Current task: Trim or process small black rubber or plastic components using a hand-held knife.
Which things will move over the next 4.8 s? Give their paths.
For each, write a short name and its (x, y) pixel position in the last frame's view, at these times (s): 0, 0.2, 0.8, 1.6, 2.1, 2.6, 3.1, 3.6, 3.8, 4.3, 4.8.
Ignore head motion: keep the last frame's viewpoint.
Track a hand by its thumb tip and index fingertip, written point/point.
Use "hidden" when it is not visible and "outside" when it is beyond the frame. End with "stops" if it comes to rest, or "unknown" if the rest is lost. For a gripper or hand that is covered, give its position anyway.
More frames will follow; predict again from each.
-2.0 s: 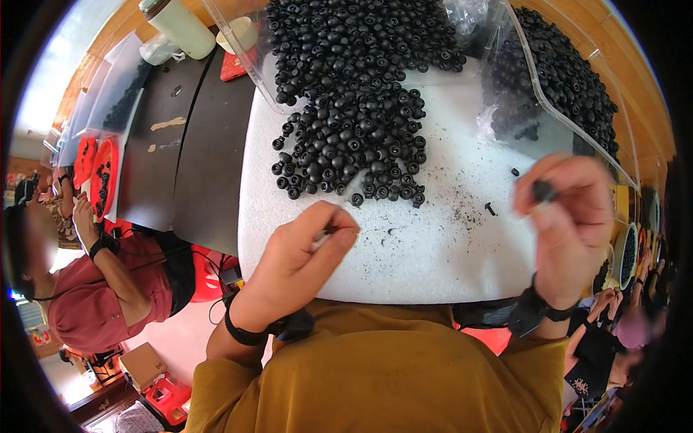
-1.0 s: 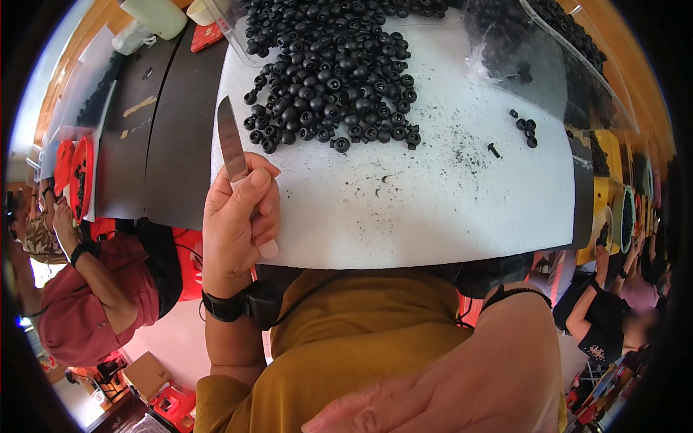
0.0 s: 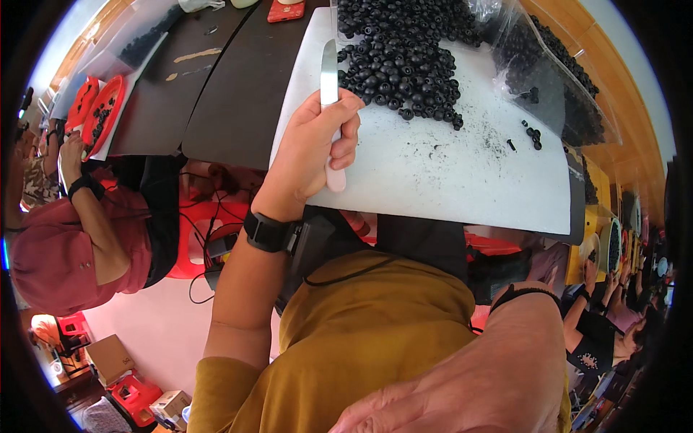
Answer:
small knife with pale handle: (329, 92) (322, 89) (311, 90) (369, 113) (385, 118) (409, 106) (407, 149) (451, 169) (450, 172) (405, 146) (421, 115)
black round plastic part: (457, 122) (457, 122) (457, 122) (457, 122) (448, 143) (440, 144) (447, 138) (453, 149) (452, 151) (458, 149) (442, 157)
left hand: (352, 102)/(352, 106) (348, 100)/(348, 102) (335, 108)/(339, 110) (399, 142)/(400, 141) (407, 146)/(412, 147) (428, 135)/(427, 139) (422, 154)/(419, 150) (413, 176)/(420, 157) (412, 180)/(420, 162) (415, 154)/(411, 156) (430, 140)/(424, 161)

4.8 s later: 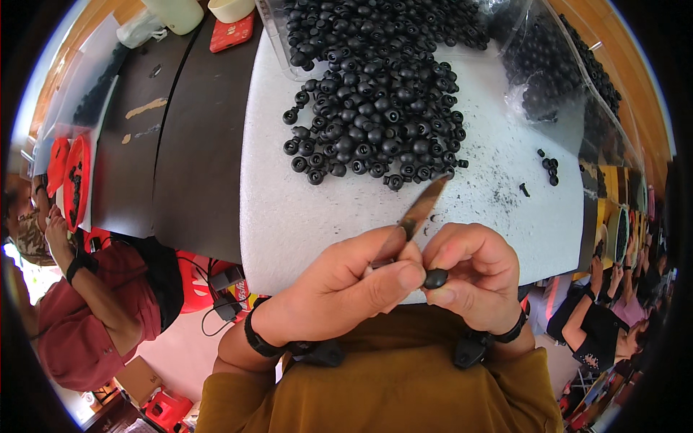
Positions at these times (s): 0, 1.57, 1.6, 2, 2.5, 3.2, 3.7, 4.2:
small knife with pale handle: (412, 220) (344, 221) (344, 221) (361, 214) (397, 209) (437, 270) (439, 280) (436, 292)
black round plastic part: (449, 160) (473, 163) (475, 160) (477, 199) (438, 256) (451, 254) (440, 262) (434, 277)
left hand: (419, 274)/(412, 283) (373, 255)/(378, 256) (373, 255)/(379, 256) (385, 256)/(388, 260) (415, 259)/(418, 261) (399, 286)/(413, 265) (394, 276)/(400, 272) (397, 287)/(394, 277)
right hand: (437, 298)/(440, 263) (483, 185)/(487, 166) (481, 183)/(486, 165) (482, 212)/(486, 196) (437, 276)/(439, 241) (443, 277)/(437, 234) (435, 283)/(444, 251) (433, 302)/(439, 268)

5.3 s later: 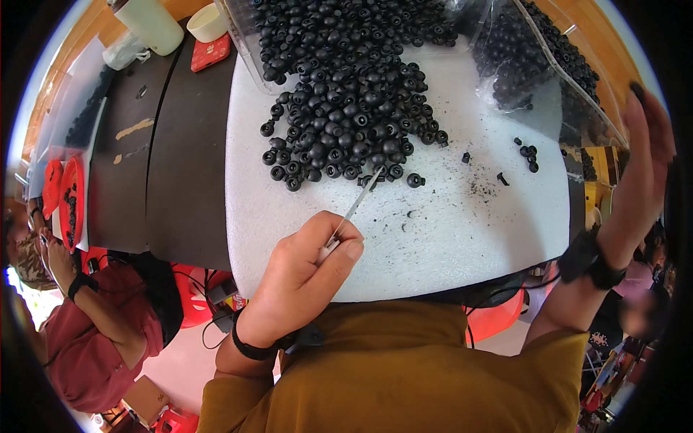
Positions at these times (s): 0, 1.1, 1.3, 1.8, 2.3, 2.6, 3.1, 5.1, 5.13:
small knife with pale handle: (349, 216) (430, 252) (428, 254) (429, 261) (394, 219) (415, 236) (439, 275) (442, 270) (442, 270)
black round plastic part: (415, 181) (431, 230) (424, 237) (422, 248) (439, 331) (438, 261) (432, 263) hidden hidden
black round plastic part: (442, 137) (442, 137) (442, 137) (442, 137) (442, 137) (442, 137) (442, 137) (422, 256) (421, 256)
left hand: (354, 247)/(351, 244) (384, 275)/(392, 255) (377, 269)/(389, 258) (377, 275)/(385, 264) (351, 251)/(354, 243) (375, 266)/(379, 255) (390, 280)/(395, 269) stops
right hand: (630, 105)/(636, 88) (441, 250)/(437, 216) (425, 260)/(435, 220) (420, 274)/(432, 237) (436, 347)/(442, 319) (438, 281)/(449, 251) (430, 292)/(439, 258) (426, 280)/(439, 247) (426, 280)/(438, 247)

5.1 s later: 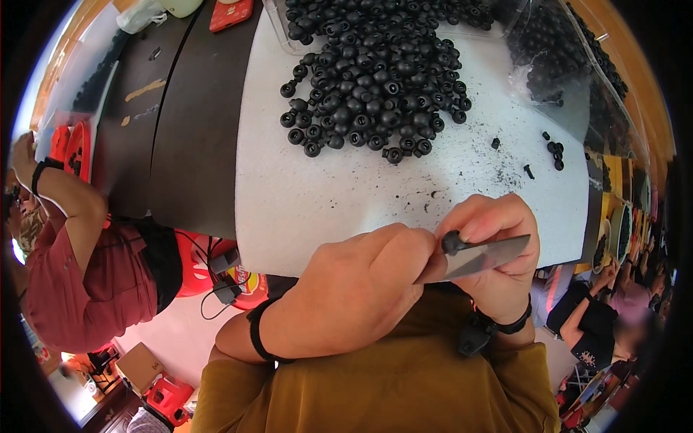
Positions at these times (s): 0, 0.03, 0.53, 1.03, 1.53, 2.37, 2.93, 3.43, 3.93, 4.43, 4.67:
small knife with pale handle: (466, 261) (465, 261) (464, 267) (419, 206) (410, 205) (360, 193) (351, 196) (393, 189) (384, 205) (399, 216) (400, 219)
black round plastic part: (453, 242) (452, 243) (456, 251) (471, 257) (447, 266) hidden hidden hidden hidden hidden hidden
black round plastic part: (423, 147) (423, 147) (423, 147) (423, 147) (423, 147) (423, 147) (422, 157) (440, 225) (436, 236) stops
left hand: (409, 263)/(421, 251) (408, 264)/(421, 251) (408, 262)/(419, 247) (400, 248)/(400, 234) (416, 249)/(410, 242) (387, 233)/(385, 234) (375, 241)/(380, 238) (405, 242)/(403, 238) (410, 246)/(401, 240) (409, 251)/(405, 242) (409, 252)/(405, 242)
right hand: (448, 269)/(468, 235) (448, 270)/(467, 234) (449, 280)/(467, 239) (468, 281)/(479, 242) (458, 284)/(466, 247) (473, 150)/(476, 134) (429, 172)/(437, 153) (443, 252)/(446, 209) (429, 260)/(413, 212) (434, 261)/(439, 222) (435, 262)/(440, 224)

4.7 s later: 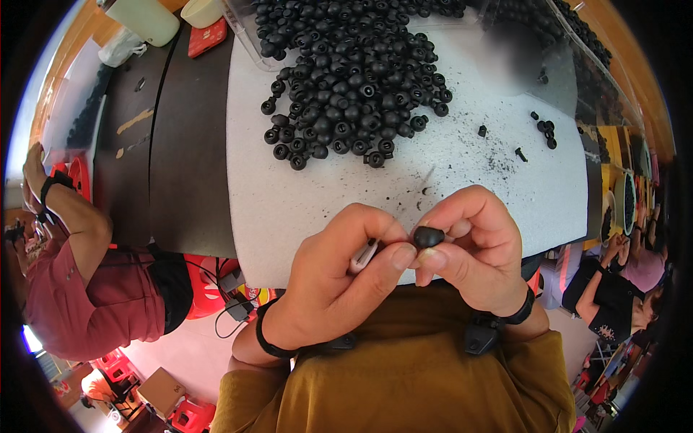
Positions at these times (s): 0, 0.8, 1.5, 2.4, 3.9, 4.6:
small knife with pale handle: (390, 222) (442, 270) (404, 221) (335, 202) (448, 254) (408, 211)
black round plastic part: (428, 237) (435, 254) (449, 265) hidden hidden hidden
black round plastic part: hidden hidden hidden hidden (439, 239) (469, 360)
left hand: (402, 253)/(397, 244) (395, 264)/(399, 251) (387, 260)/(378, 245) (360, 239)/(361, 242) (399, 266)/(406, 260) (385, 244)/(383, 231)
right hand: (429, 261)/(429, 222) (445, 280)/(438, 234) (452, 287)/(455, 248) (569, 70)/(578, 45) (443, 260)/(443, 216) (457, 370)/(462, 350)

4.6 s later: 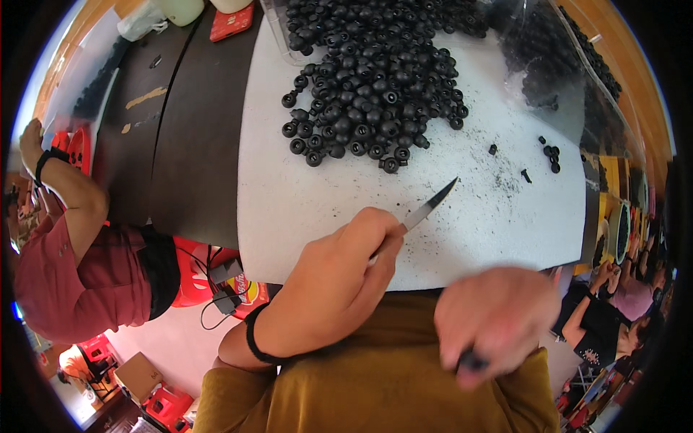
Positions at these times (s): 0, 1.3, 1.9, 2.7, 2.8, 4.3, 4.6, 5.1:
small knife with pale handle: (417, 216) (385, 254) (470, 271) (420, 237) (415, 235) (411, 241) (424, 249) (448, 270)
black round plastic part: hidden (450, 250) (473, 245) (486, 257) (486, 254) hidden hidden hidden
black round plastic part: hidden hidden hidden hidden hidden (455, 219) (465, 231) (451, 248)
left hand: (392, 246)/(391, 234) (407, 255)/(409, 250) (433, 260)/(437, 245) (386, 250)/(403, 232) (386, 251)/(401, 234) (408, 265)/(410, 252) (408, 268)/(412, 255) (404, 261)/(412, 258)
right hand: (458, 371)/(467, 350) (454, 270)/(455, 239) (486, 266)/(469, 229) (492, 276)/(492, 240) (491, 274)/(493, 239) (459, 229)/(460, 190) (463, 246)/(459, 211) (466, 266)/(456, 232)

